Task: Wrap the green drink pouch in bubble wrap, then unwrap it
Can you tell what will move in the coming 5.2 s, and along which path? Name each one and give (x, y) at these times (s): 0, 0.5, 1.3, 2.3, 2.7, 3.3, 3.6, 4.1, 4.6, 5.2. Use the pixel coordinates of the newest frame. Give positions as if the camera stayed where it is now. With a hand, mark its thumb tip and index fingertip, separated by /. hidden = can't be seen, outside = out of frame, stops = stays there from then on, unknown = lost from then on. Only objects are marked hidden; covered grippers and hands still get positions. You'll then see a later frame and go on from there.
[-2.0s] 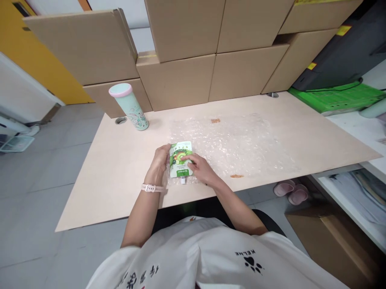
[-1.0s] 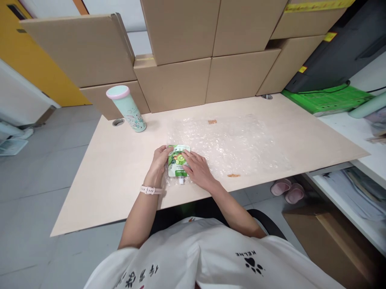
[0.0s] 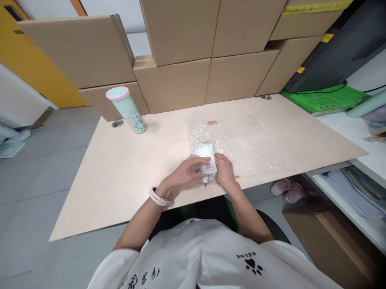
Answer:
green drink pouch: (204, 159) (206, 159) (208, 161) (218, 158) (214, 157) (214, 152) (219, 154) (219, 153) (215, 158) (207, 162)
clear bubble wrap sheet: (229, 148) (233, 147) (234, 148) (234, 147) (231, 147) (219, 144) (220, 145) (218, 143) (214, 150) (208, 155)
left hand: (206, 176)/(211, 167) (214, 180)/(217, 174) (203, 160)/(201, 155) (220, 185)/(226, 169) (209, 165)/(207, 153) (222, 180)/(216, 162) (228, 179)/(223, 169) (227, 173)/(227, 169) (220, 170)/(213, 163) (211, 171)/(207, 164)
right hand: (211, 165)/(209, 168) (215, 158)/(215, 154) (217, 162)/(212, 159) (228, 162)/(230, 155) (223, 162)/(220, 157) (218, 172)/(217, 169) (225, 173)/(220, 167) (232, 165)/(226, 160) (227, 168)/(223, 162) (231, 169)/(225, 164)

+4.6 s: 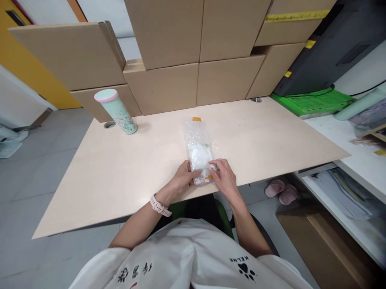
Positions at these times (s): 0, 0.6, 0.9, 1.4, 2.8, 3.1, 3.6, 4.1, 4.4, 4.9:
green drink pouch: (200, 159) (190, 163) (188, 160) (194, 163) (182, 151) (183, 153) (184, 153) (176, 154) (171, 152) (186, 154)
clear bubble wrap sheet: (199, 151) (192, 155) (199, 150) (194, 148) (181, 151) (183, 154) (184, 154) (181, 151) (174, 127) (195, 140)
left hand: (203, 170)/(198, 164) (193, 171)/(191, 164) (186, 172)/(189, 166) (193, 176)/(191, 165) (179, 146)/(177, 134) (181, 153)/(180, 139) (180, 154)/(176, 140) unknown
right hand: (211, 168)/(209, 163) (213, 169)/(208, 165) (211, 170)/(208, 166) (198, 165)/(196, 159) (180, 154)/(178, 138) (177, 160)/(177, 141) (188, 150)/(196, 136) (183, 136)/(179, 130) (196, 126)/(185, 126) (202, 145)/(205, 153)

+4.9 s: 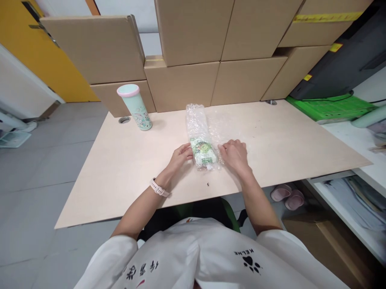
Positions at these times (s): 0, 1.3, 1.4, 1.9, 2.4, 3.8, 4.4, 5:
green drink pouch: (204, 153) (215, 150) (213, 149) (188, 148) (193, 151) (208, 148) (207, 150) (200, 158)
clear bubble wrap sheet: (212, 139) (248, 147) (248, 147) (248, 147) (234, 142) (234, 139) (234, 141) (220, 143)
left hand: (193, 149)/(193, 143) (196, 153)/(196, 145) (200, 155)/(201, 146) (181, 143)/(177, 139) (187, 152)/(187, 145) (209, 170)/(215, 157) (210, 175)/(216, 161) (195, 154)/(191, 150)
right hand: (221, 145)/(222, 153) (224, 148)/(225, 147) (222, 146)/(220, 145) (189, 166)/(184, 158) (195, 168)/(197, 155) (211, 160)/(207, 156) (218, 156)/(217, 155) (210, 161)/(210, 158)

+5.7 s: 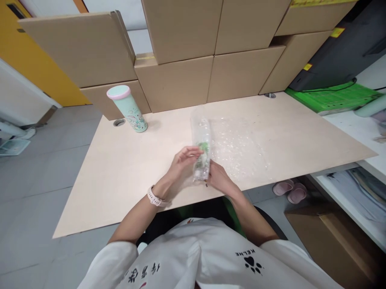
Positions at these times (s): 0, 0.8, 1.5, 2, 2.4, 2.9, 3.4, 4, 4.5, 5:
green drink pouch: (203, 161) (208, 157) (212, 154) (236, 152) (227, 153) (223, 154) (220, 156) (217, 171) (222, 170) (202, 146)
clear bubble wrap sheet: (224, 149) (223, 147) (223, 143) (237, 146) (226, 145) (221, 145) (222, 144) (207, 157) (221, 172) (201, 148)
left hand: (198, 159)/(198, 149) (213, 180)/(220, 166) (216, 177)/(214, 152) (233, 173)/(244, 166) (226, 172)/(233, 166) (230, 179)/(230, 163) (226, 181)/(226, 168) (216, 160)/(218, 141) (191, 140)/(218, 140) (202, 145)/(197, 139)
right hand: (200, 173)/(195, 168) (223, 164)/(220, 159) (219, 161)/(215, 159) (258, 166)/(261, 160) (249, 162)/(252, 168) (233, 169)/(227, 172) (230, 158)/(233, 153) (221, 169)/(220, 163) (227, 164)/(226, 158) (208, 141)/(213, 133)

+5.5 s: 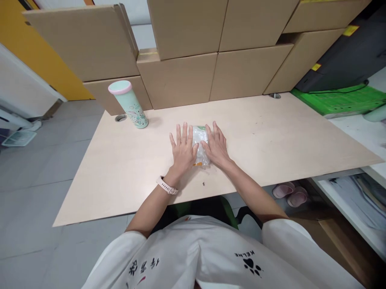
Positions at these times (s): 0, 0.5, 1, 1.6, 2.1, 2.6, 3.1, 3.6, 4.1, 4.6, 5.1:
green drink pouch: (198, 144) (196, 145) (195, 146) (198, 146) (197, 153) (203, 156) (200, 152) (193, 158) (192, 156) (172, 162) (174, 168)
clear bubble wrap sheet: (197, 146) (196, 147) (195, 148) (198, 148) (204, 130) (211, 142) (215, 141) (213, 145) (209, 150) (207, 146) (207, 146)
left hand: (196, 144)/(192, 127) (198, 149)/(197, 133) (198, 149)/(197, 134) (189, 147)/(188, 139) (175, 133)/(185, 137) (187, 146)/(184, 137) (183, 135)/(192, 140) (177, 141)/(176, 135) (161, 154)/(160, 141) (160, 148)/(159, 141) (160, 149)/(158, 140)
right hand: (201, 141)/(205, 126) (200, 145)/(197, 133) (201, 144)/(198, 133) (209, 142)/(210, 131) (220, 124)/(208, 123) (237, 136)/(234, 136) (207, 149)/(201, 148) (201, 160)/(202, 153) (203, 154)/(206, 158) (182, 162)/(186, 167) (187, 167)/(188, 171)

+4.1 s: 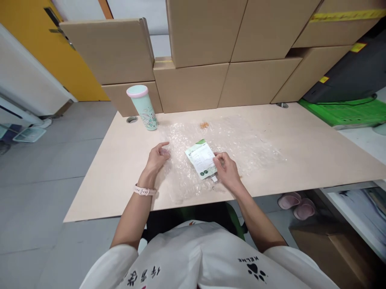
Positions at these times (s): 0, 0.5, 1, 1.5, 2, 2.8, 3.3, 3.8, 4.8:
green drink pouch: (202, 160) (182, 164) (183, 170) (183, 172) (197, 171) (207, 165) (209, 166) (203, 171) (235, 165)
clear bubble wrap sheet: (220, 154) (218, 150) (218, 150) (220, 152) (229, 152) (240, 155) (243, 152) (238, 156) (254, 159)
left hand: (170, 155)/(170, 143) (170, 150)/(169, 143) (170, 151)/(168, 142) (176, 169)/(171, 162) (201, 170)/(199, 167) (221, 168)/(225, 165) (222, 179)/(228, 178) (211, 178)/(193, 160) (234, 185)/(241, 177)
right hand: (214, 158)/(215, 162) (193, 165)/(196, 169) (196, 170)/(197, 174) (197, 177)/(191, 173) (202, 180)/(196, 182) (230, 170)/(224, 167) (222, 164)/(216, 162) (215, 170)/(207, 163) (253, 166)/(247, 163)

